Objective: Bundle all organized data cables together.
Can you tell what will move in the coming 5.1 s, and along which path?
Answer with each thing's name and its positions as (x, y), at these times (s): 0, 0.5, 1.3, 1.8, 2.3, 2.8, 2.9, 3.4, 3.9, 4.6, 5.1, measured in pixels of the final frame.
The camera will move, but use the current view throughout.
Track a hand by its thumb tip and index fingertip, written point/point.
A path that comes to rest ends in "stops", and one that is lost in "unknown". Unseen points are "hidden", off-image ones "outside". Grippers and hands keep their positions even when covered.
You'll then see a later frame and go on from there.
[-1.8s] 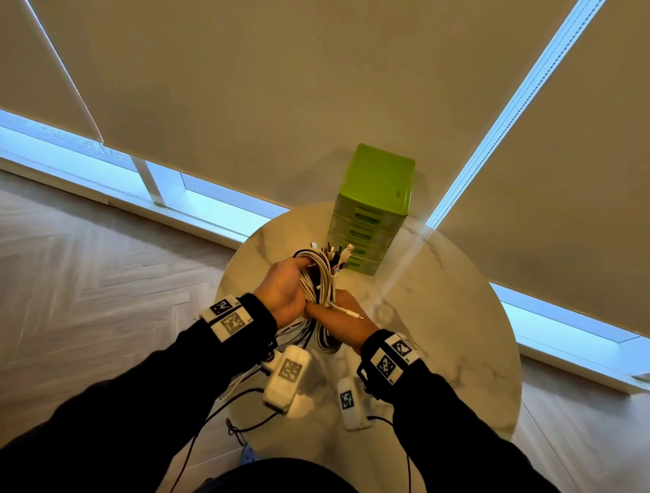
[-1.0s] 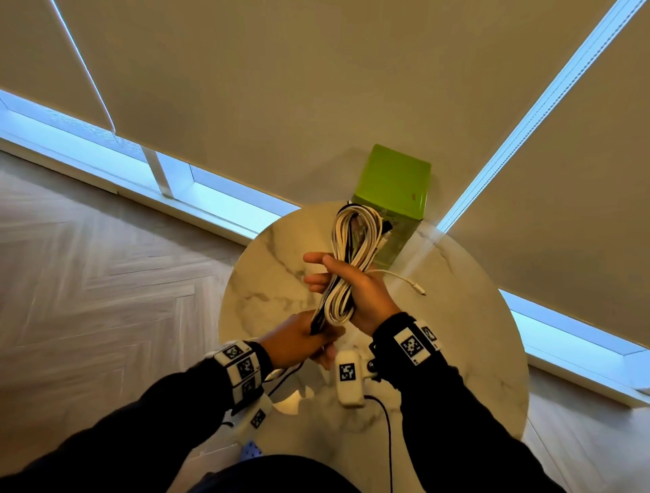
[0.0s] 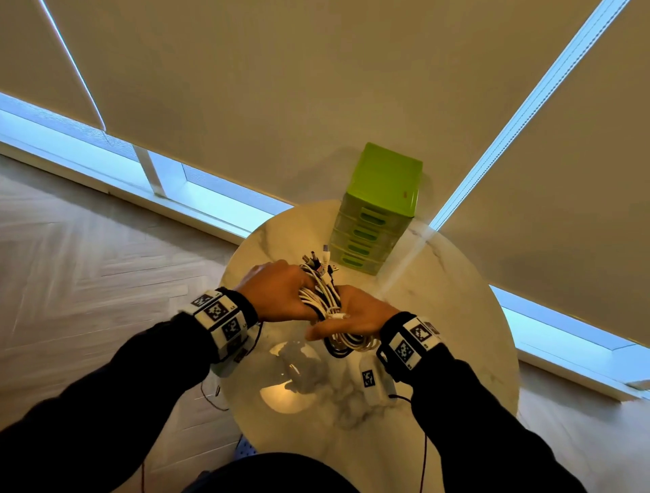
bundle of white and black data cables: (331, 307) (353, 286) (342, 293) (354, 291) (359, 293) (365, 290) (363, 295) (359, 307) (394, 278) (406, 274) (409, 258)
left hand: (325, 311)/(315, 299) (308, 292)/(302, 285) (321, 265)/(323, 258) (342, 256)/(339, 248) (384, 266)/(347, 241) (381, 293)/(358, 231) (385, 295)/(353, 229) (362, 252)/(368, 245) (369, 328)/(367, 313) (366, 315)/(370, 297) (345, 284)/(366, 322)
right hand: (301, 334)/(310, 320) (342, 312)/(338, 310) (312, 321)/(315, 296) (331, 307)/(323, 276) (338, 310)/(341, 306) (345, 294)/(345, 300) (340, 304)/(344, 310) (326, 322)/(331, 317) (366, 273)/(369, 279) (380, 262)/(381, 272) (375, 257)/(379, 260)

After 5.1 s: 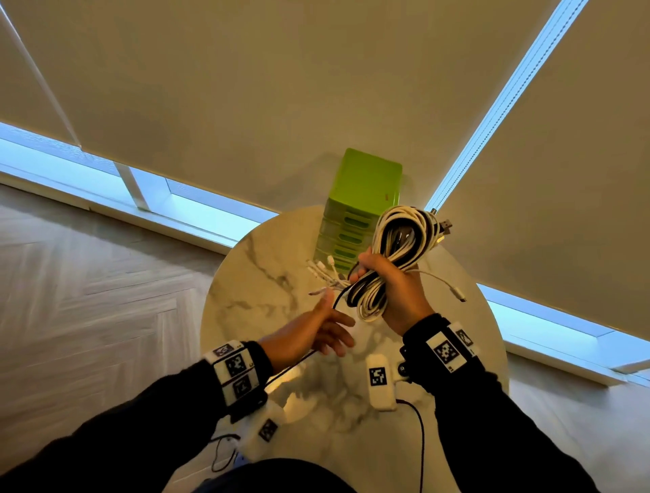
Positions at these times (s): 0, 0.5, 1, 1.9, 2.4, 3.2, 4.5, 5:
bundle of white and black data cables: (391, 259) (359, 285) (358, 304) (375, 308) (364, 316) (396, 298) (360, 331) (401, 296)
left hand: (330, 289)/(354, 325) (334, 279)/(336, 295) (335, 273)/(342, 281) (322, 275)/(317, 278) (340, 269)/(366, 283) (332, 341)/(323, 355) (347, 267)/(347, 281) (345, 353)/(346, 371)
right hand: (358, 260)/(362, 262) (334, 283)/(328, 289) (326, 325)/(320, 304) (349, 322)/(350, 312) (334, 327)/(338, 302) (370, 300)/(362, 304) (336, 341)/(337, 316) (377, 301)/(377, 298)

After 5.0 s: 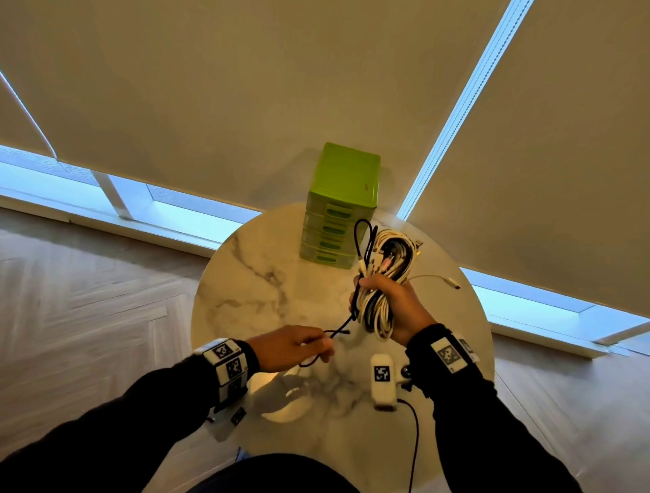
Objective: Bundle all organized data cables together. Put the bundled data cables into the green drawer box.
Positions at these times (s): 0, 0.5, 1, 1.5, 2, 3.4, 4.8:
bundle of white and black data cables: (383, 278) (364, 309) (347, 297) (345, 298) (358, 289) (334, 291) (313, 274)
translucent drawer with green handle: (327, 257) (327, 257) (327, 257) (327, 257) (327, 257) (314, 287) (314, 290)
left hand: (332, 337)/(335, 355) (322, 286)/(315, 285) (323, 255)/(325, 258) (341, 248)/(342, 258) (321, 253)/(329, 260) (308, 297)/(312, 313) (315, 262)/(315, 258)
right hand: (360, 284)/(359, 282) (347, 326)/(343, 309) (322, 313)/(333, 280) (329, 316)/(324, 298) (339, 301)/(340, 294) (321, 305)/(323, 300) (294, 268)/(329, 270)

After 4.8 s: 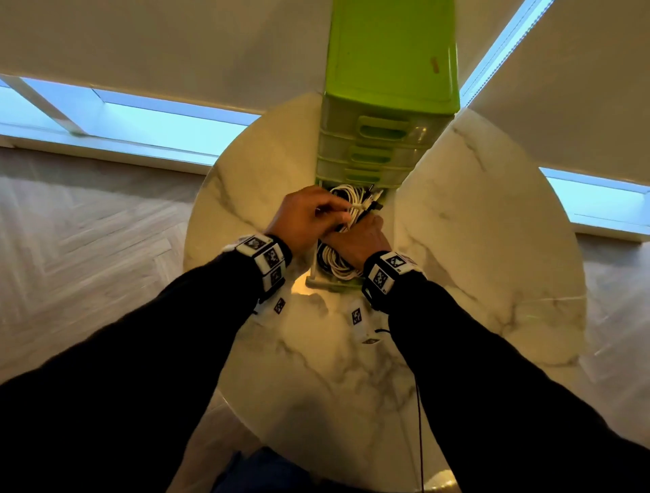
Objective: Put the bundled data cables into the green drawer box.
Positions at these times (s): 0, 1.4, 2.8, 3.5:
bundle of white and black data cables: (343, 230) (345, 229) (351, 210) (354, 192)
translucent drawer with green handle: (342, 244) (342, 244) (350, 223) (347, 204)
left hand: (348, 217)/(346, 208) (342, 212)/(347, 201) (338, 189)/(317, 151) (332, 175)/(316, 144)
right hand: (314, 226)/(363, 211) (316, 268)/(356, 209) (340, 253)/(358, 205) (373, 223)/(358, 204)

